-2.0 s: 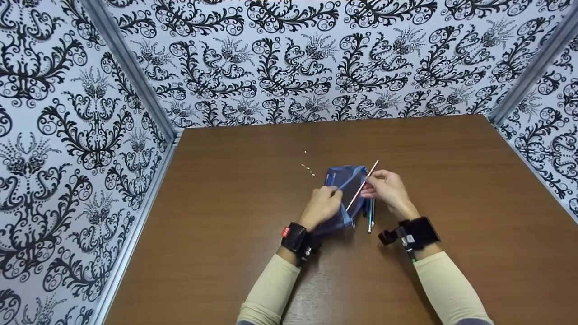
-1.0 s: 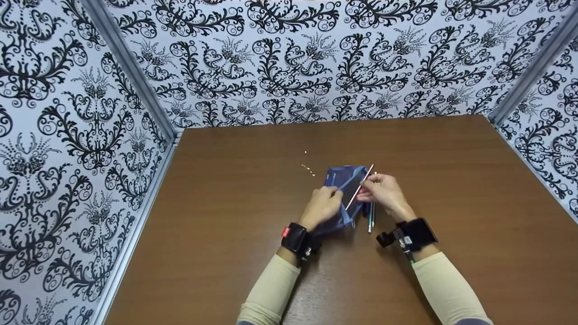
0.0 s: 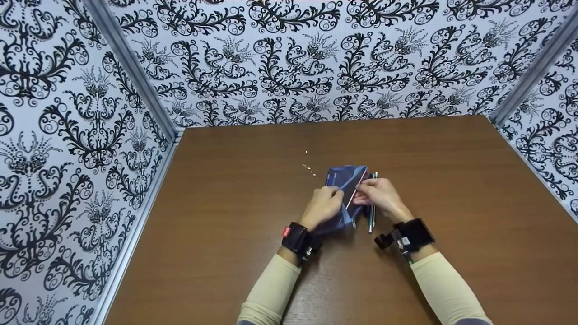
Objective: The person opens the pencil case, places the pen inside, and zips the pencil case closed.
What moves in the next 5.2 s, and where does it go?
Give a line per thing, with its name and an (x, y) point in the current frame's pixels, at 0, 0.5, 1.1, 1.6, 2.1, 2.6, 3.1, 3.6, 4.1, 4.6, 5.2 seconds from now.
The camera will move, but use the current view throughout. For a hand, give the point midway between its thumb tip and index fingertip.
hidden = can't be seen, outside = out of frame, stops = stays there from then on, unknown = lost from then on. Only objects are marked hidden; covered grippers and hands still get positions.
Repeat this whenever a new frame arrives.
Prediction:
right hand: (358, 191) (357, 191) (354, 190) (362, 184) (370, 183) (374, 186) (378, 190) (378, 193) (378, 194) (379, 195) (378, 199)

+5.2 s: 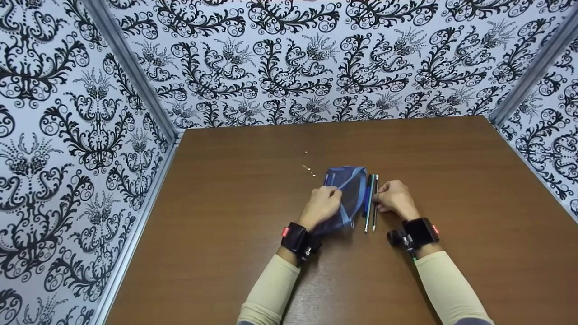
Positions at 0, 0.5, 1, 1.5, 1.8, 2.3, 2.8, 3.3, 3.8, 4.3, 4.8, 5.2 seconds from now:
black pencil with white tip: (376, 202) (376, 202) (377, 202) (377, 201) (377, 197) (376, 193) (377, 186) (376, 187) (378, 187) (377, 186) (378, 182) (374, 180)
right hand: (378, 200) (378, 200) (377, 200) (377, 198) (377, 193) (377, 188) (380, 183) (379, 183) (382, 183) (380, 183) (382, 181) (378, 179)

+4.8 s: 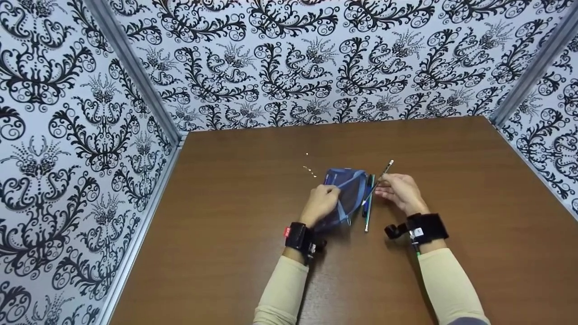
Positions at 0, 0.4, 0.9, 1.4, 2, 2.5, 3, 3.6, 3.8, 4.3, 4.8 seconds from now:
black pencil with white tip: (377, 182) (374, 180) (362, 180) (355, 182) (350, 185) (348, 186) (344, 189) hidden hidden hidden hidden
right hand: (381, 181) (378, 179) (366, 180) (359, 184) (352, 189) (349, 190) (349, 189) (359, 191) (367, 191) (377, 195) (375, 199)

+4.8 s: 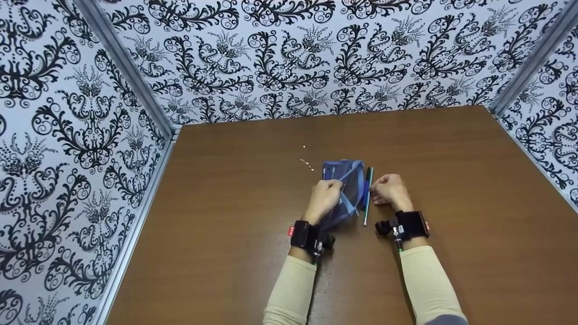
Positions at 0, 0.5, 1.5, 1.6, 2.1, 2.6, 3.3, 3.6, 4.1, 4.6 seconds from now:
teal pencil: (368, 197) (367, 197) (371, 196) (371, 196) (371, 196) (372, 196) (375, 188) (375, 184) (377, 178) (378, 173)
right hand: (374, 192) (373, 191) (372, 193) (372, 193) (373, 191) (373, 190) (379, 182) (381, 179) (382, 173) (384, 170)

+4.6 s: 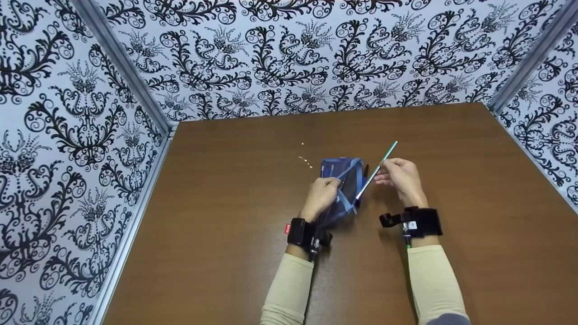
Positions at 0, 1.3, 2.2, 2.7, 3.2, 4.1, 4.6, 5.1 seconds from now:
teal pencil: (377, 171) (375, 167) (368, 169) (365, 169) (362, 170) (357, 171) (355, 172) (352, 176)
right hand: (383, 167) (382, 165) (374, 167) (370, 169) (364, 171) (359, 174) (356, 177) (353, 182)

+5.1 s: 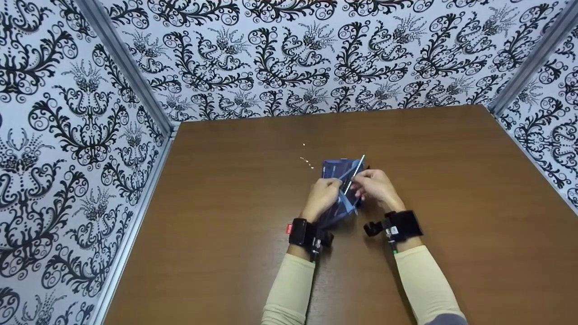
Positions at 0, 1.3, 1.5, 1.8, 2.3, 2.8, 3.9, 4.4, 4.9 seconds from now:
right hand: (354, 182) (352, 188) (351, 188) (350, 186) (355, 183) (358, 182) (365, 179) (370, 179) (370, 182)

